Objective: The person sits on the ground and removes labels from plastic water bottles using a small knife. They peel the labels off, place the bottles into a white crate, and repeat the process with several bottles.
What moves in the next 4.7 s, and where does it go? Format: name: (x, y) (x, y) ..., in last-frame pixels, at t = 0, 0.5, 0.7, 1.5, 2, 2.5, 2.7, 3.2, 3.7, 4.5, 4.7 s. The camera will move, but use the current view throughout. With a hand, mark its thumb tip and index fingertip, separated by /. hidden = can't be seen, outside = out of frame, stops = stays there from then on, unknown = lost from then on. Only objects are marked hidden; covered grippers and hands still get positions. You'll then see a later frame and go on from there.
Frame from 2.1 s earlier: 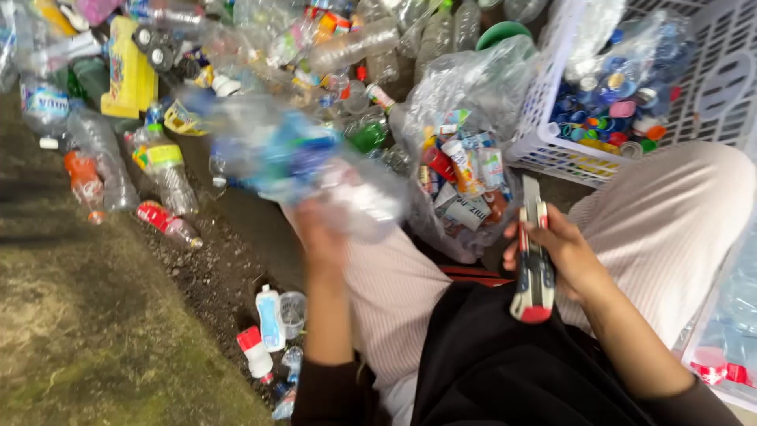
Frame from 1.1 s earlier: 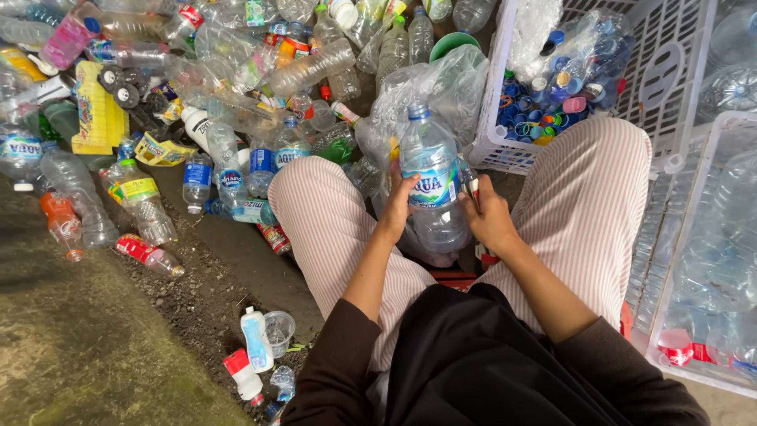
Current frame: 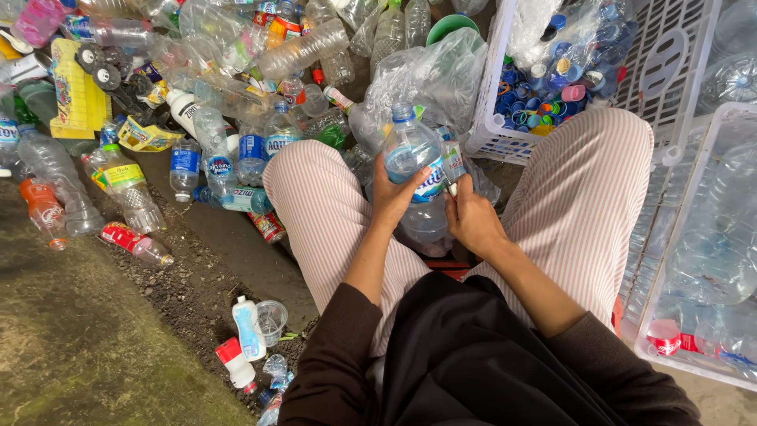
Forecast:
red and white utility knife: (453, 194) (450, 195) (447, 197) (471, 186) (481, 185) (484, 181) (481, 181) (485, 185) (478, 195) (474, 199) (475, 204)
large clear water bottle: (418, 178) (411, 177) (404, 173) (424, 176) (428, 170) (429, 173) (421, 173) (433, 183) (429, 165) (387, 155) (401, 159)
blue Aqua label: (422, 179) (415, 174) (412, 168) (425, 175) (419, 175) (416, 158) (407, 157) (374, 160) hidden hidden hidden
blue bottle neck ring: (402, 116) (388, 110) (376, 110) (404, 112) (418, 99) (421, 97) (410, 108) (416, 113) (422, 119) (359, 128) (388, 130)
left hand: (437, 167)/(401, 145) (425, 161)/(392, 146) (416, 157)/(384, 145) (449, 178)/(406, 143) (440, 171)/(410, 144) (392, 160)/(397, 158) (378, 162)/(383, 162) (354, 151)/(361, 149) (451, 191)/(411, 139) (417, 166)/(363, 138) (431, 178)/(382, 141)
right hand: (449, 198)/(459, 193) (446, 204)/(456, 199) (443, 207)/(453, 200) (438, 188)/(462, 185) (462, 170)/(469, 182) (465, 168)/(468, 176) (464, 173)/(466, 177) (477, 167)/(481, 166) (468, 178)/(472, 176) (463, 178)/(462, 179) (465, 175)/(470, 177)

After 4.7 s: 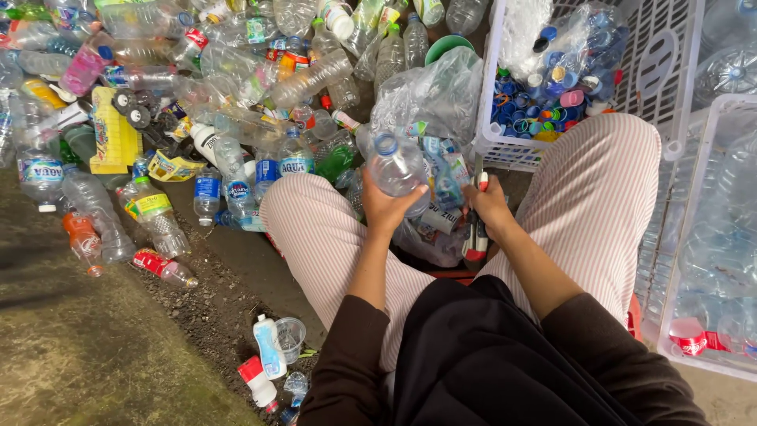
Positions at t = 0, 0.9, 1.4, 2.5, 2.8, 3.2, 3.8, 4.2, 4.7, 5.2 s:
red and white utility knife: (478, 211) (503, 197) (486, 187) (470, 192) (466, 199) (476, 201) (475, 181) (508, 162) (524, 172) (533, 184)
large clear water bottle: (400, 172) (433, 144) (450, 147) (451, 118) (447, 114) (457, 149) (434, 197) (430, 189) (418, 210) (439, 216)
blue bottle neck ring: (386, 146) (397, 156) (407, 166) (438, 152) (438, 162) (429, 160) (439, 135) (470, 111) (471, 126) (475, 116)
left hand: (430, 188)/(380, 156) (451, 169)/(389, 131) (466, 174)/(402, 132) (470, 160)/(431, 104) (465, 159)/(431, 109) (455, 183)/(422, 129) (449, 191)/(423, 139) (444, 174)/(448, 111) (423, 184)/(454, 137) (448, 178)/(466, 133)
right hand: (466, 183)/(471, 184) (518, 164)/(518, 164) (478, 200)/(484, 188) (470, 209)/(478, 178) (468, 219)/(474, 198) (469, 215)/(472, 193) (472, 184)/(478, 173) (504, 169)/(515, 149) (523, 181)/(522, 169) (499, 173)/(515, 154)

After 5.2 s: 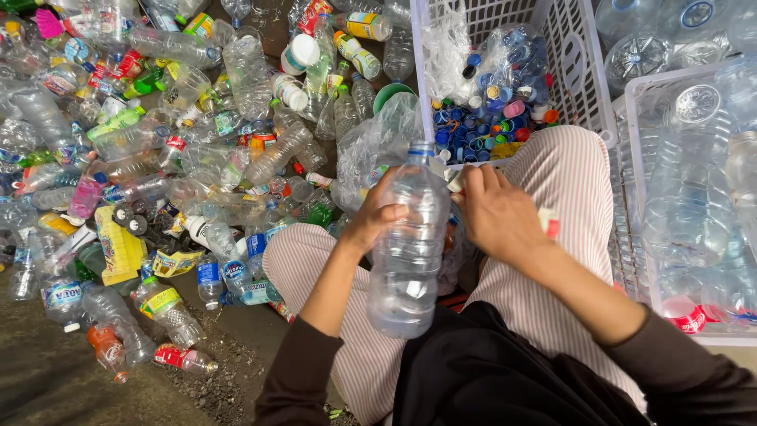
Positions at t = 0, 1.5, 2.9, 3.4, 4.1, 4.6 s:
red and white utility knife: (491, 199) (486, 210) (461, 218) (467, 216) stops
large clear water bottle: (409, 245) (393, 257) (381, 273) (377, 266) stops
blue bottle neck ring: (420, 153) (413, 174) (401, 186) (403, 190) (404, 192) (397, 189)
left hand: (407, 210)/(419, 167) (389, 252)/(403, 178) (393, 256)/(388, 195) (403, 262)/(387, 194) (404, 265)/(387, 191) (398, 264)/(380, 190)
right hand: (458, 196)/(469, 176) (466, 217)/(455, 182) (451, 224)/(438, 195) (461, 222)/(445, 200) (466, 219)/(450, 204) (463, 216)/(444, 196)

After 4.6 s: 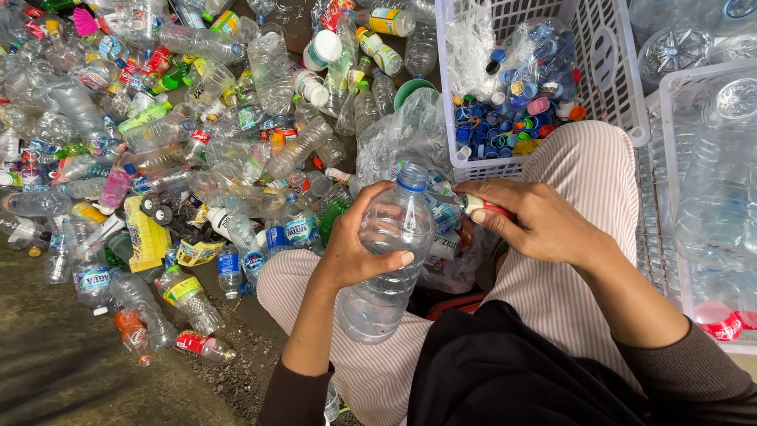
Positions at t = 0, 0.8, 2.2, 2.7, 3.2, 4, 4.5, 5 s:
red and white utility knife: (487, 209) (490, 211) (481, 191) (469, 147) (480, 173) (468, 185) (475, 179) (473, 179)
large clear water bottle: (386, 258) (383, 268) (392, 257) (404, 265) (416, 270) (402, 270) (399, 267) (398, 263)
blue bottle neck ring: (412, 183) (419, 197) (396, 164) (419, 172) (441, 179) (438, 186) (436, 183) (437, 172)
left hand: (411, 259)/(395, 185) (408, 268)/(401, 201) (394, 240)/(402, 185) (421, 255)/(431, 198) (417, 249)/(430, 197) (423, 246)/(427, 195) (423, 250)/(423, 194) (429, 245)/(421, 189)
right hand: (478, 213)/(459, 191) (487, 220)/(471, 209) (435, 192)/(440, 164) (465, 152)/(463, 147) (452, 193)/(448, 172) (457, 195)/(464, 190) (456, 190)/(463, 187) (446, 187)/(458, 176)

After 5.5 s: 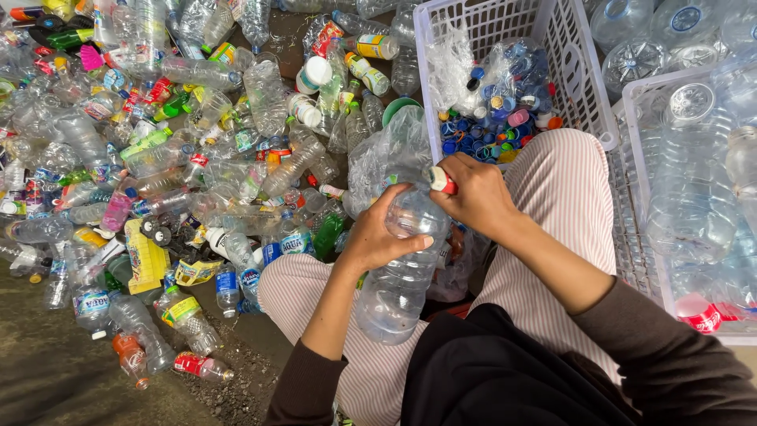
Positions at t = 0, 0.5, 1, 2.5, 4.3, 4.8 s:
red and white utility knife: (445, 181) (474, 160) (479, 180) (506, 152) outside outside
large clear water bottle: (403, 260) (408, 244) (397, 244) (394, 202) outside outside
blue bottle neck ring: (427, 173) (428, 162) (443, 172) hidden hidden hidden
left hand: (429, 242)/(415, 189) (432, 232)/(411, 171) (426, 250)/(428, 177) (404, 229)/(386, 174) unknown
right hand: (432, 187)/(441, 178) (439, 176)/(443, 159) (444, 198)/(435, 174) (506, 123)/(509, 129) outside outside

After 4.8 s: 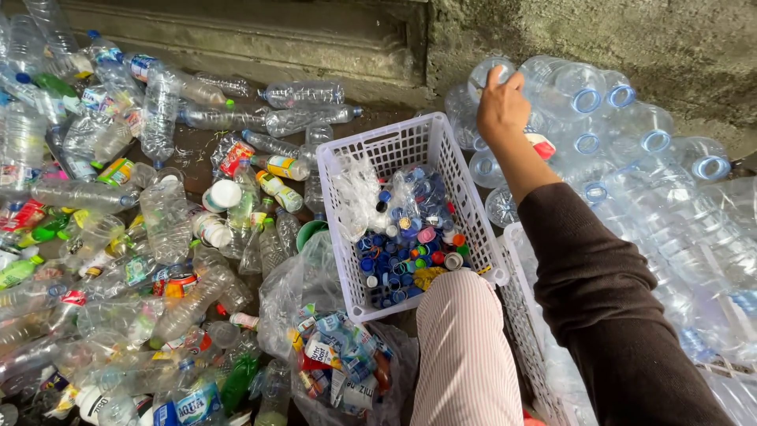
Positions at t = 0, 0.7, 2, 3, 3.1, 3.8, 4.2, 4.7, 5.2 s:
red and white utility knife: (531, 138) (427, 297) (433, 347) (396, 376) (395, 369) (395, 388) (379, 387) (376, 395) (374, 398)
large clear Aqua bottle with label: (198, 402) (198, 402) outside (322, 420) (321, 414) (323, 423) (319, 422) outside outside
right hand: (496, 100)/(504, 75) (407, 263)/(410, 264) (424, 334)/(418, 338) (369, 382)/(377, 368) (368, 380)/(380, 364) (379, 382)/(389, 383) (374, 401)/(384, 390) (375, 408)/(384, 393) (375, 415)/(384, 400)

